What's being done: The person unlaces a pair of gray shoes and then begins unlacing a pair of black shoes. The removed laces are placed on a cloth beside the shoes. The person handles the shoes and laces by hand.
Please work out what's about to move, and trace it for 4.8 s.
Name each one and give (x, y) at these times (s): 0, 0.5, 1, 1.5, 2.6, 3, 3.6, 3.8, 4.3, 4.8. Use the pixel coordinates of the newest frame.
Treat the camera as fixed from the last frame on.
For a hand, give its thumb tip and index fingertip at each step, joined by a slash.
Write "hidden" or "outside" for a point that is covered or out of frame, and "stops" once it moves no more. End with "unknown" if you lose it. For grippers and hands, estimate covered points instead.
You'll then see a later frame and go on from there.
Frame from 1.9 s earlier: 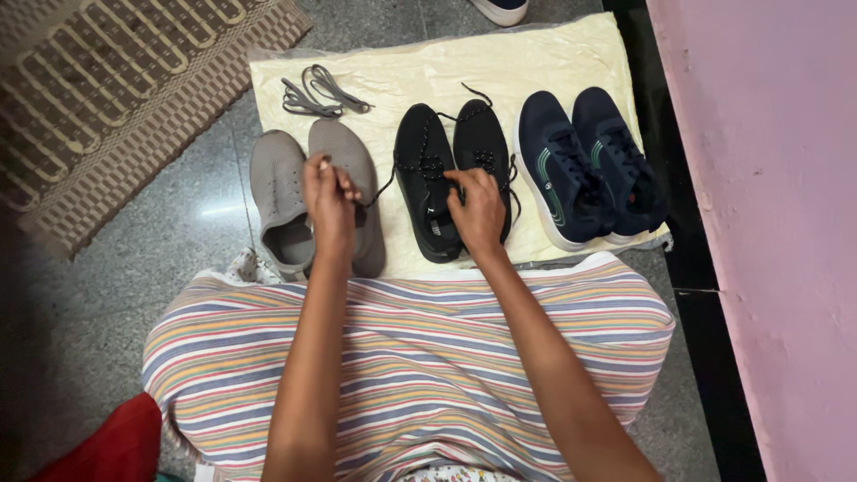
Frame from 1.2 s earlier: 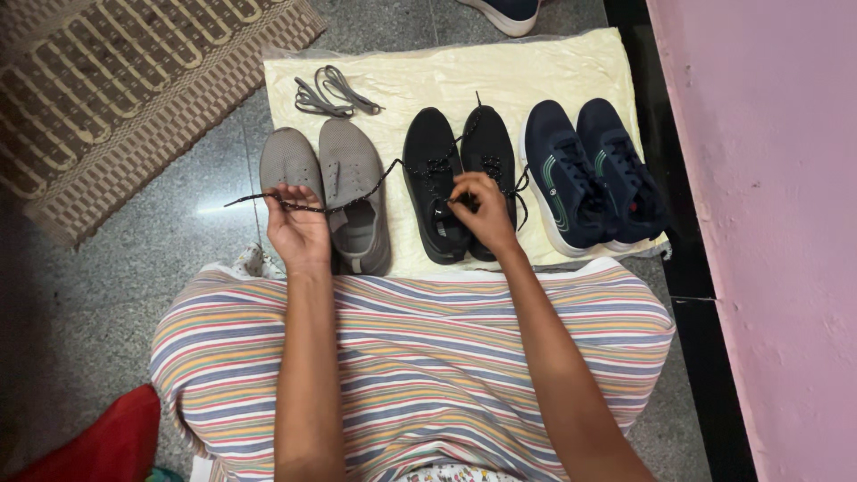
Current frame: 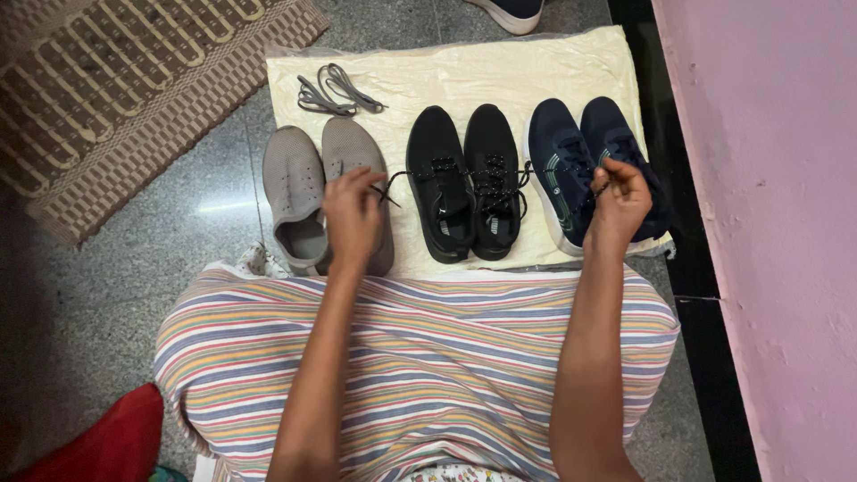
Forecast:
black speckled shoelace: (442, 170) (462, 175) (446, 166) (442, 173) (447, 170) (450, 165) (439, 175) (438, 174) (444, 171) (459, 159)
left hand: (369, 193)/(377, 177) (441, 195)/(433, 178) (441, 210)/(442, 193) (442, 219)/(446, 196) (444, 215)/(441, 195) (445, 221)/(449, 198) stops
right hand: (600, 171)/(609, 164) (562, 193)/(557, 180) (465, 171)/(462, 163) (443, 166)/(446, 164) (446, 166)/(442, 156) (465, 141)/(463, 144) (459, 157)/(440, 139) (456, 170)/(427, 154) (448, 162)/(449, 154) (498, 128)/(497, 122)

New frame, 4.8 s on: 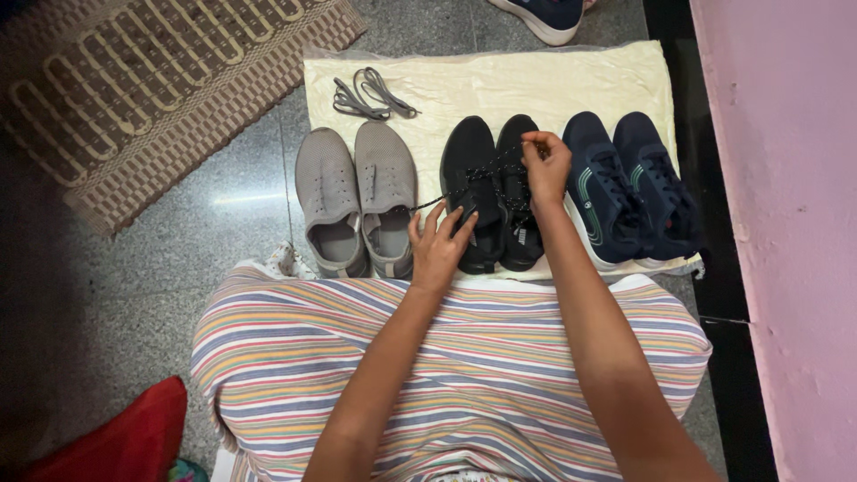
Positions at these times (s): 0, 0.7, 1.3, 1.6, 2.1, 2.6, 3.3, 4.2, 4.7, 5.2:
black speckled shoelace: (485, 170) (470, 181) (473, 177) (482, 173) (476, 176) (477, 178) (481, 170) (486, 170) (491, 172) (497, 162)
left hand: (467, 235)/(474, 214) (467, 235)/(475, 214) (440, 213)/(440, 189) (455, 223)/(458, 205) (470, 237)/(467, 207) stops
right hand: (526, 141)/(525, 135) (476, 182)/(470, 168) (478, 173)/(480, 170) (495, 159)/(498, 156) (479, 171)/(471, 158) (478, 167)/(479, 164) (490, 165)/(484, 154) (497, 161)/(497, 158) (521, 151)/(523, 149) (516, 153)/(530, 133)

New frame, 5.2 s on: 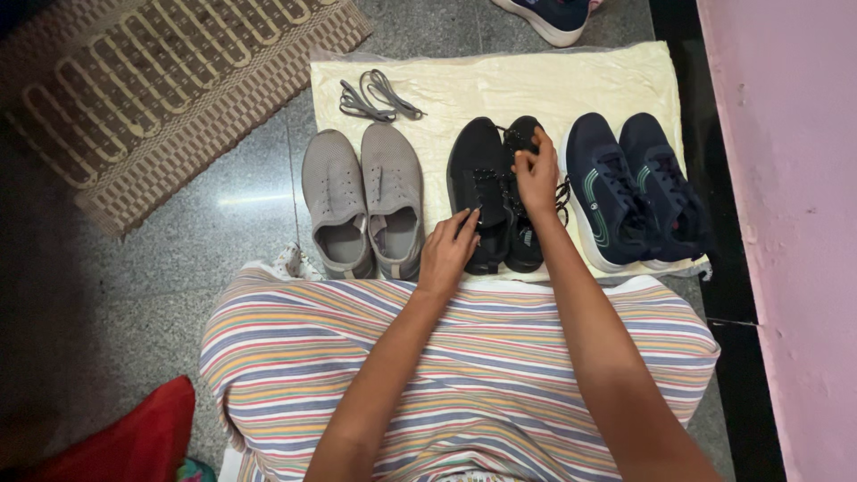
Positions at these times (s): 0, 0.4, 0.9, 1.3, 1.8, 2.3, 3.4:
black speckled shoelace: (501, 161) (488, 170) (491, 206) (450, 258) (443, 253) (430, 264) (431, 262)
left hand: (477, 238)/(477, 210) (474, 239)/(474, 211) (470, 211)/(471, 203) (483, 172)/(487, 162) (483, 177)/(481, 172) (472, 172)/(467, 167) (449, 160)/(457, 148)
right hand: (520, 152)/(534, 131) (509, 191)/(516, 184) (502, 270)/(511, 262) (446, 326)/(453, 318) (504, 214)/(510, 197) (496, 217)/(502, 190) (491, 216)/(497, 213)

